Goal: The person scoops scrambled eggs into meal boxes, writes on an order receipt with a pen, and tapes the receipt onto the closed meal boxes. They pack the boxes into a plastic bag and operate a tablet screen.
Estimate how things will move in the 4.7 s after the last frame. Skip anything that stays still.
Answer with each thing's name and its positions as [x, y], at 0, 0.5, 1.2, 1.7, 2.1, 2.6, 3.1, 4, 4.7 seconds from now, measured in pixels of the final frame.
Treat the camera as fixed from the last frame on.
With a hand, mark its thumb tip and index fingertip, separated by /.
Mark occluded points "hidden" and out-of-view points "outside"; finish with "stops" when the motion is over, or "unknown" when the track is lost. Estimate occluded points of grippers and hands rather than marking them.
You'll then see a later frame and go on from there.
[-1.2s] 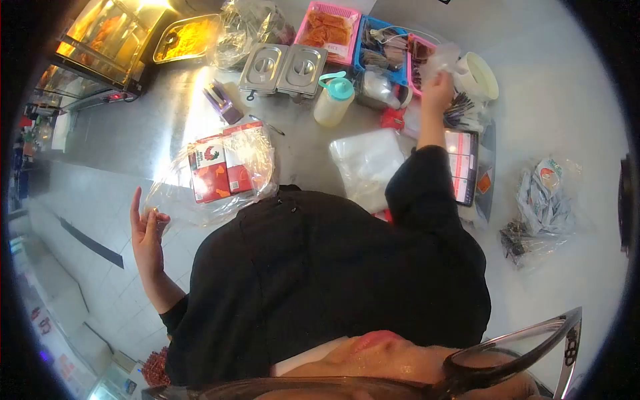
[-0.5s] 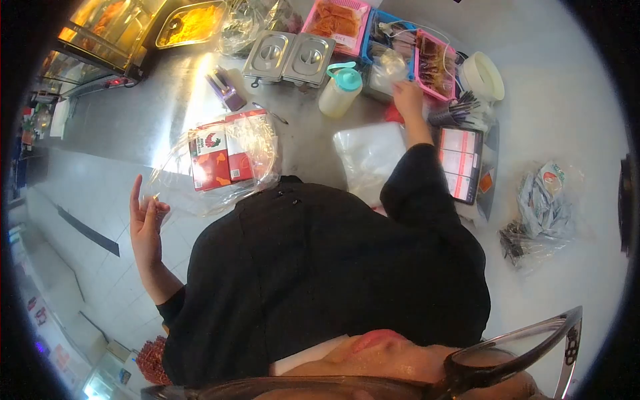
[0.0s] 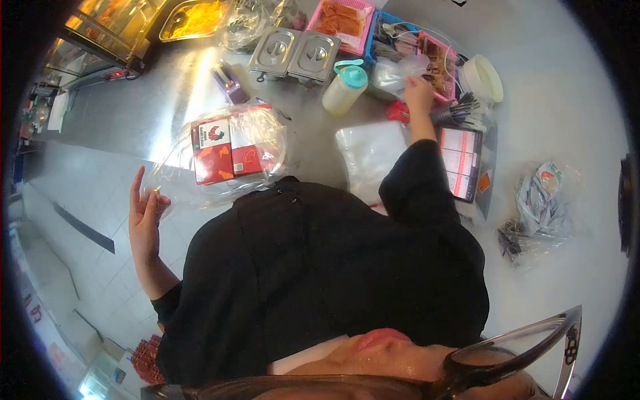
pair of red meal boxes with receipt: [233, 147] [228, 148] [235, 145] [214, 160] [191, 161] [190, 212] [222, 194] [196, 116] [215, 145]
clear plastic carrier bag: [220, 158] [216, 145] [194, 166] [155, 192] [134, 197] [128, 258] [164, 202] [152, 156] [209, 147]
small clear plastic bag: [403, 71] [440, 66] hidden hidden hidden hidden hidden hidden hidden
left hand: [156, 192]/[144, 170] [150, 204]/[144, 169] [128, 245]/[149, 218] [104, 190]/[123, 152] [148, 113]/[173, 98] [143, 278]/[177, 256] [164, 220]/[187, 213] [123, 158]/[125, 138] [223, 152]/[224, 143]
right hand: [408, 79]/[410, 77] [452, 82]/[450, 82] [232, 202]/[240, 198] [215, 151]/[214, 142] [109, 200]/[101, 190] [91, 235]/[93, 249] [158, 121]/[162, 111] [203, 176]/[188, 196] [426, 123]/[422, 123]

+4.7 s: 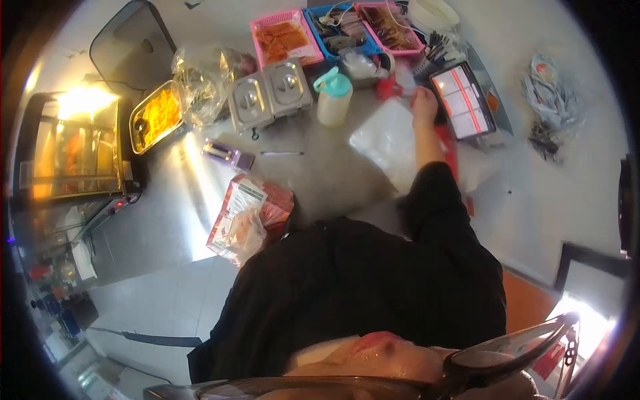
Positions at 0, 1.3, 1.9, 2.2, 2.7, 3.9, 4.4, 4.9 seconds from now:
pair of red meal boxes with receipt: [250, 215] [260, 205] [236, 224] [239, 224] [241, 226] [247, 219] [252, 216] [259, 208]
clear plastic carrier bag: [248, 222] [257, 211] [244, 233] [247, 235] [249, 212] [255, 206] [257, 204] [262, 197]
left hand: [263, 219]/[259, 210] [266, 207]/[262, 199] [252, 233]/[259, 227] [250, 231]/[258, 222] [259, 219]/[251, 220] [262, 223]/[262, 221] [262, 220]/[261, 218] [263, 216]/[260, 216]
right hand: [418, 86]/[414, 87] [334, 63]/[337, 62] [259, 213]/[260, 212] [265, 220]/[259, 214] [266, 233]/[268, 229] [267, 222]/[270, 218] [298, 218]/[298, 216] [458, 144]/[459, 143]

